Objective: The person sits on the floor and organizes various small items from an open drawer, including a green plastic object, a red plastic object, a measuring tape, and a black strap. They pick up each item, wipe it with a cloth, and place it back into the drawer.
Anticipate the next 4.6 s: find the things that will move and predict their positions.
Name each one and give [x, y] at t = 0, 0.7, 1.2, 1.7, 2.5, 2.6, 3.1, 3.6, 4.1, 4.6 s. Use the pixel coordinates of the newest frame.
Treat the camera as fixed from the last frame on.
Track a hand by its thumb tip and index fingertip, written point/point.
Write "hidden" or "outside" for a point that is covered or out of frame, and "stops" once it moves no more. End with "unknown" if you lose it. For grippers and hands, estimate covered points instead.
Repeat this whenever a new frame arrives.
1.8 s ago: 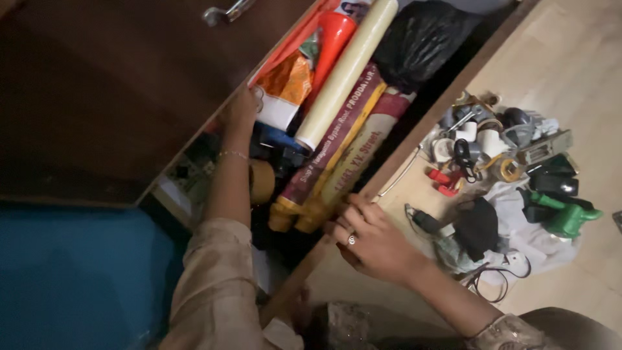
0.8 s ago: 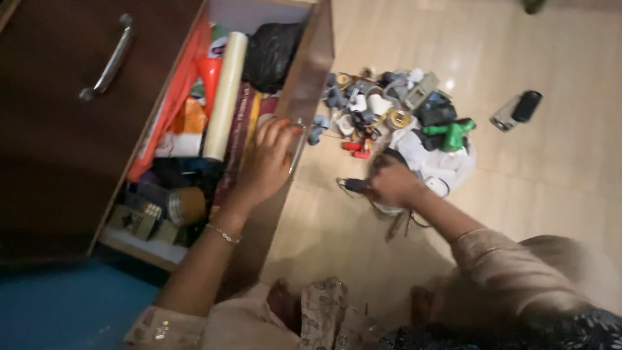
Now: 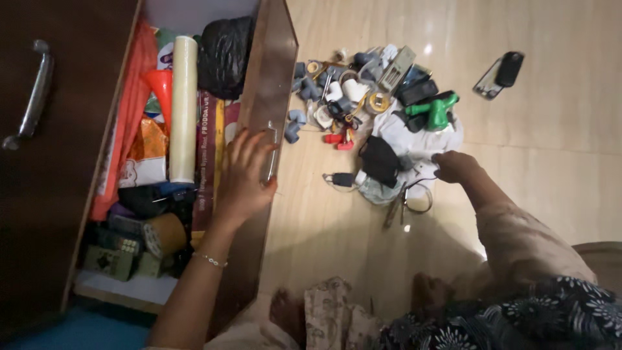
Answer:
black cloth face mask: [380, 160] [373, 156] [365, 163] [336, 201] [302, 202] [300, 199] [313, 206] [323, 208] [415, 142] [441, 100]
left hand: [272, 178]/[271, 148] [278, 176]/[273, 157] [274, 170]/[272, 161] [318, 203]/[309, 176] [301, 196]/[308, 189] [296, 194]/[303, 188] [303, 197]/[299, 176] [304, 197]/[289, 186] [297, 198]/[292, 187] [268, 193]/[255, 170]
right hand: [436, 173]/[433, 162] [377, 169]/[382, 145] [375, 158]/[374, 157] [356, 187]/[349, 174] [319, 220]/[309, 205] [315, 231]/[300, 212] [325, 211]/[302, 169] [333, 218]/[315, 208] [426, 154]/[405, 145] [448, 108]/[441, 94]

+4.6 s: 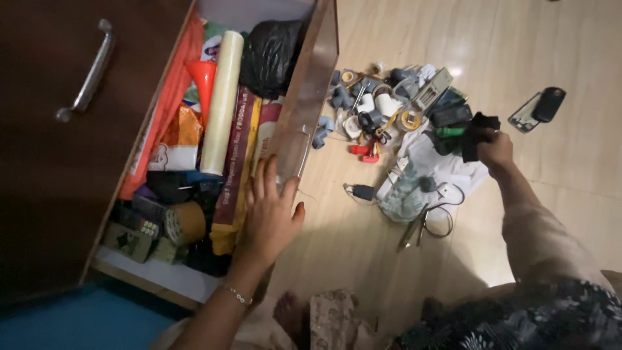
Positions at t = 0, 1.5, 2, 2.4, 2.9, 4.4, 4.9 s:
black cloth face mask: [477, 136] [474, 129] [388, 171] [362, 212] [342, 196] [362, 195] [365, 223]
green plastic tap: [452, 131] [454, 130] [350, 192] [329, 239] [317, 221] [321, 213] [311, 220]
left hand: [300, 205]/[291, 180] [299, 203]/[294, 186] [332, 209]/[319, 188] [343, 212]/[345, 215] [329, 203]/[332, 211] [330, 205]/[329, 191] [312, 209]/[298, 188]
right hand: [483, 145]/[477, 130] [460, 143]/[485, 121] [392, 195]/[392, 160] [370, 241]/[357, 203] [355, 201]/[345, 189] [358, 178]/[341, 173] [352, 191]/[333, 196]

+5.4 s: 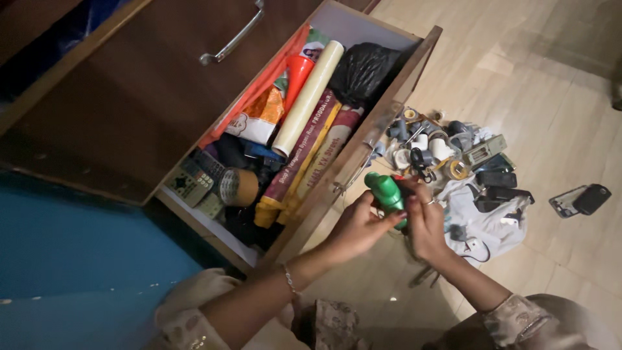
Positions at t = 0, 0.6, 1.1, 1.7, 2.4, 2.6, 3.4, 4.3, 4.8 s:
black cloth face mask: [407, 199] [412, 235] [414, 195] [425, 192] [436, 187] [411, 204] [414, 195] [420, 183] [412, 192]
green plastic tap: [387, 194] [412, 204] [367, 168] [380, 179] [383, 188] [397, 187] [395, 209] [396, 211] [388, 213]
left hand: [401, 216]/[392, 198] [399, 233]/[395, 197] [376, 193]/[366, 169] [378, 203]/[367, 172] [372, 209]/[376, 180] [384, 229]/[386, 198] [393, 230]/[377, 204] [386, 238]/[387, 208] [378, 241]/[382, 217]
right hand: [413, 196]/[401, 183] [415, 204]/[397, 208] [423, 194]/[413, 186] [415, 199]/[425, 184] [434, 179]/[427, 190] [401, 201]/[407, 191] [404, 194]/[410, 197] [423, 188]/[423, 174] [407, 195]/[408, 186]

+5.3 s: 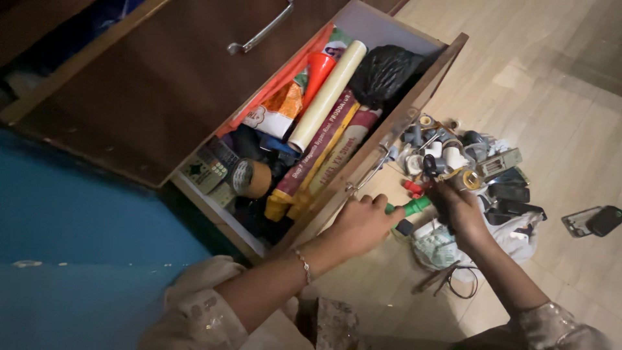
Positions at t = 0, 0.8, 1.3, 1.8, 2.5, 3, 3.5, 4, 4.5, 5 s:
black cloth face mask: [440, 199] [401, 221] [411, 221] [438, 196] [428, 226] [426, 226] [450, 213] [406, 215] [435, 220] [427, 211]
green plastic tap: [406, 208] [385, 215] [392, 222] [399, 209] [400, 217] [378, 205] [405, 214] [386, 214] [398, 221] [410, 212]
left hand: [381, 225]/[394, 212] [381, 231]/[391, 204] [379, 229]/[398, 208] [386, 226]/[387, 200] [378, 240]/[399, 224] [394, 237]/[402, 227] [387, 230]/[400, 204] [392, 225]/[389, 196] [394, 232]/[406, 200] [404, 231]/[391, 200]
right hand: [445, 185]/[433, 185] [410, 223]/[398, 206] [401, 236]/[406, 214] [433, 191]/[429, 194] [417, 214]/[412, 219] [417, 213]/[412, 218] [448, 191]/[442, 197] [408, 227]/[402, 206] [423, 211]/[420, 221] [448, 191]/[417, 201]

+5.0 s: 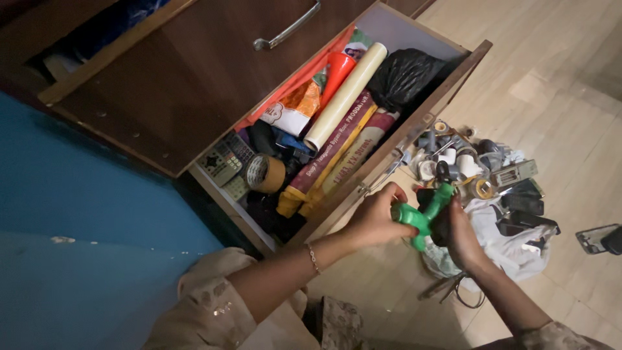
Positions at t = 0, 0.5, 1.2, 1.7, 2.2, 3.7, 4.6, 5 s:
black cloth face mask: [437, 216] [434, 221] [411, 231] [413, 238] [412, 237] [438, 222] [448, 210] [444, 199]
green plastic tap: [421, 216] [417, 218] [416, 195] [416, 196] [410, 198] [417, 229] [411, 209] [354, 150]
left hand: [413, 234]/[402, 203] [414, 237]/[403, 207] [403, 191]/[392, 173] [416, 211]/[412, 220] [404, 206]/[392, 210] [418, 227]/[407, 207] [421, 221]/[405, 199] [352, 160]/[347, 141]
right hand: [459, 196]/[427, 205] [429, 206]/[429, 224] [416, 224]/[412, 240] [408, 230]/[416, 239] [402, 243]/[406, 238] [433, 220]/[429, 214] [446, 207]/[446, 199] [438, 202]/[441, 195]

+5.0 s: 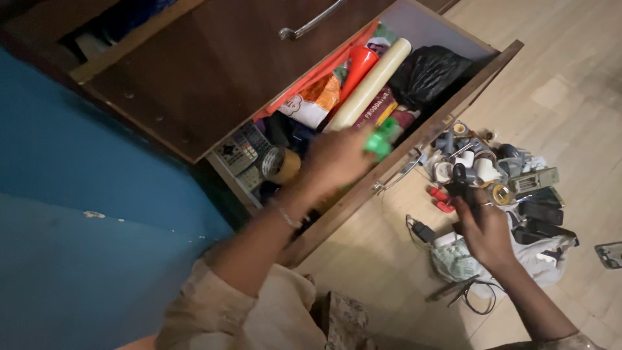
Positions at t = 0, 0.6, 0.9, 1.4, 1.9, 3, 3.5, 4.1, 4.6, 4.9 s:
black cloth face mask: [465, 198] [471, 201] [467, 206] [461, 206] [456, 212] [431, 218] [422, 220] [424, 207] stops
green plastic tap: [380, 141] [281, 119] [289, 131] [275, 125] [281, 130] stops
left hand: [374, 153]/[371, 134] [275, 130]/[276, 111] [284, 126]/[284, 124] [293, 151]/[282, 127] [306, 155]/[313, 131] [414, 209]/[408, 202] [414, 211]/[413, 207] [416, 202]/[418, 197] [426, 228]/[425, 201] [419, 218]/[417, 194]
right hand: [459, 201]/[462, 195] [463, 205]/[469, 192] [460, 207]/[462, 200] [454, 211]/[455, 198] [451, 219]/[452, 204] [440, 199]/[425, 207] [439, 219]/[435, 203] [415, 246]/[414, 236] [430, 230]/[429, 221] [431, 225]/[438, 205]

